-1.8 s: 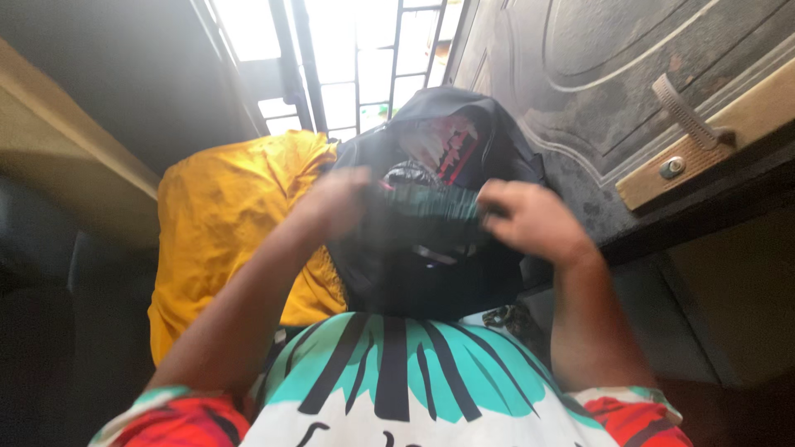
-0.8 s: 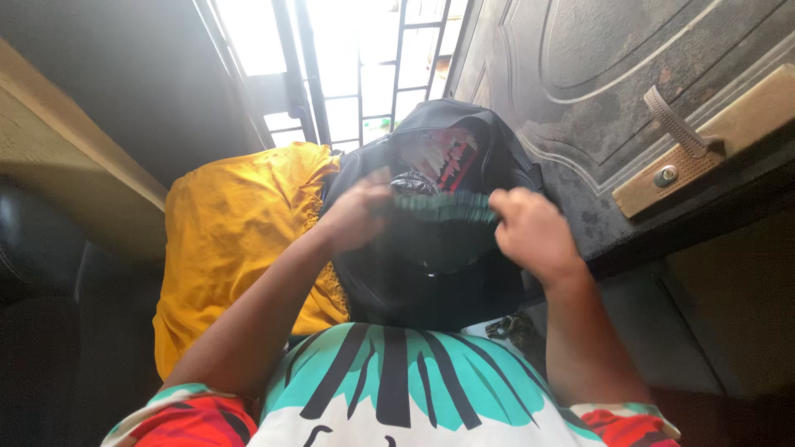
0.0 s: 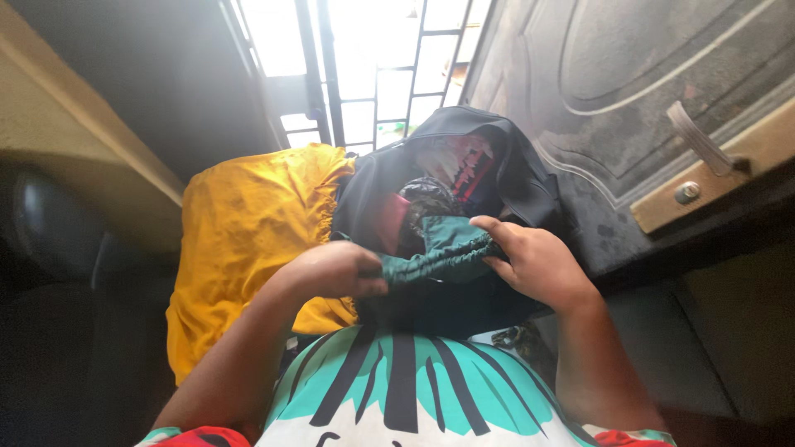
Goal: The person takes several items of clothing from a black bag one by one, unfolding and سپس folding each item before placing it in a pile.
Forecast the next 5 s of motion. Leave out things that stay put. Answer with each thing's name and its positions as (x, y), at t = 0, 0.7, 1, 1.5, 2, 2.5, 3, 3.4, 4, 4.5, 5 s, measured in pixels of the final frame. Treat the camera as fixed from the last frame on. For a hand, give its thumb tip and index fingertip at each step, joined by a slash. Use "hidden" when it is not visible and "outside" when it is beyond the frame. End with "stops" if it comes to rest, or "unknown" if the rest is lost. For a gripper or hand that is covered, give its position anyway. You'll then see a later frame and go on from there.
dark green shorts: (441, 255) (368, 228) (311, 245) (232, 279) (201, 184) (170, 168) (212, 169) (227, 149) (264, 229) stops
left hand: (381, 290)/(370, 279) (311, 230)/(303, 210) (266, 250)/(249, 233) (171, 272)/(159, 254) (127, 176)/(112, 157) (104, 173)/(92, 164) (136, 134)/(124, 123) (203, 206)/(195, 193) (249, 305)/(247, 292) (253, 321)/(254, 316) (289, 304)/(281, 277)
right hand: (485, 261)/(478, 226) (431, 206)/(429, 181) (388, 243)/(379, 217) (308, 236)/(298, 210) (242, 143)/(227, 125) (237, 133)/(229, 118) (254, 105)/(247, 89) (302, 185)/(289, 173) (336, 290)/(326, 271) (335, 301)/(328, 288) (345, 285)/(323, 256)

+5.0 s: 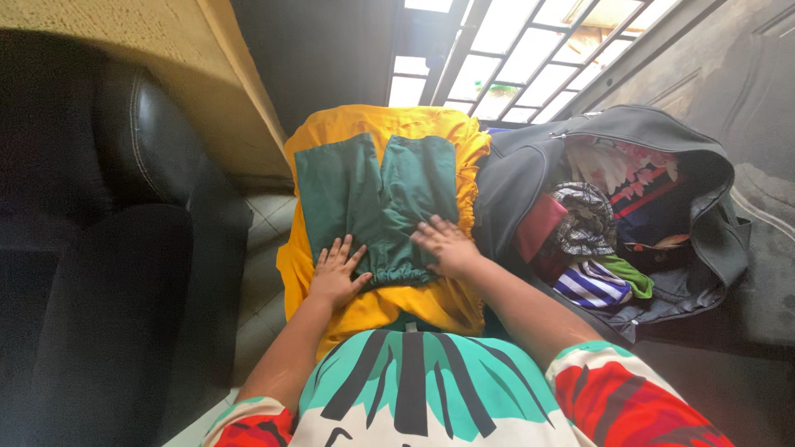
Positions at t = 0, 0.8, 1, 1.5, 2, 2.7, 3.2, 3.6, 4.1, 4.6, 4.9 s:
grey and black patterned garment: (584, 219) (584, 219) (584, 219) (584, 219) (584, 219) (584, 219) (581, 227) (571, 234) (573, 247) (608, 216) (605, 274)
left hand: (370, 275)/(365, 245) (348, 278)/(328, 240) (344, 277)/(324, 239) (343, 250)/(321, 228) (464, 226)/(457, 204) (560, 272)/(564, 254) (527, 259)/(521, 244) (518, 264)/(510, 244) (506, 263)/(498, 248) (563, 213)/(563, 195) (580, 310)/(583, 291)
right hand: (430, 270)/(414, 234) (443, 265)/(436, 231) (450, 268)/(436, 237) (508, 265)/(513, 229) (566, 287)/(584, 262) (584, 289)/(582, 279) (584, 292)/(582, 282) (579, 288)/(576, 280) (578, 289)/(575, 280) (579, 284)/(582, 270) (587, 286)/(586, 259)

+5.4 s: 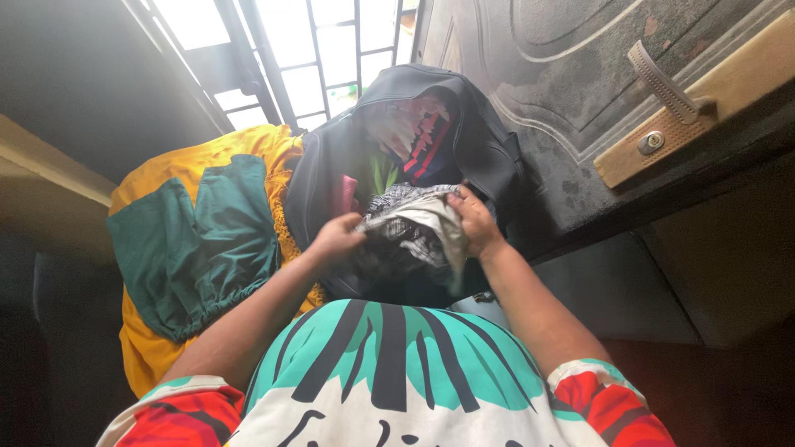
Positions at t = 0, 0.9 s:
grey and black patterned garment: (410, 233) (412, 210)
left hand: (362, 235)/(367, 223) (301, 214)/(297, 206)
right hand: (449, 197)/(438, 193) (500, 151)/(495, 141)

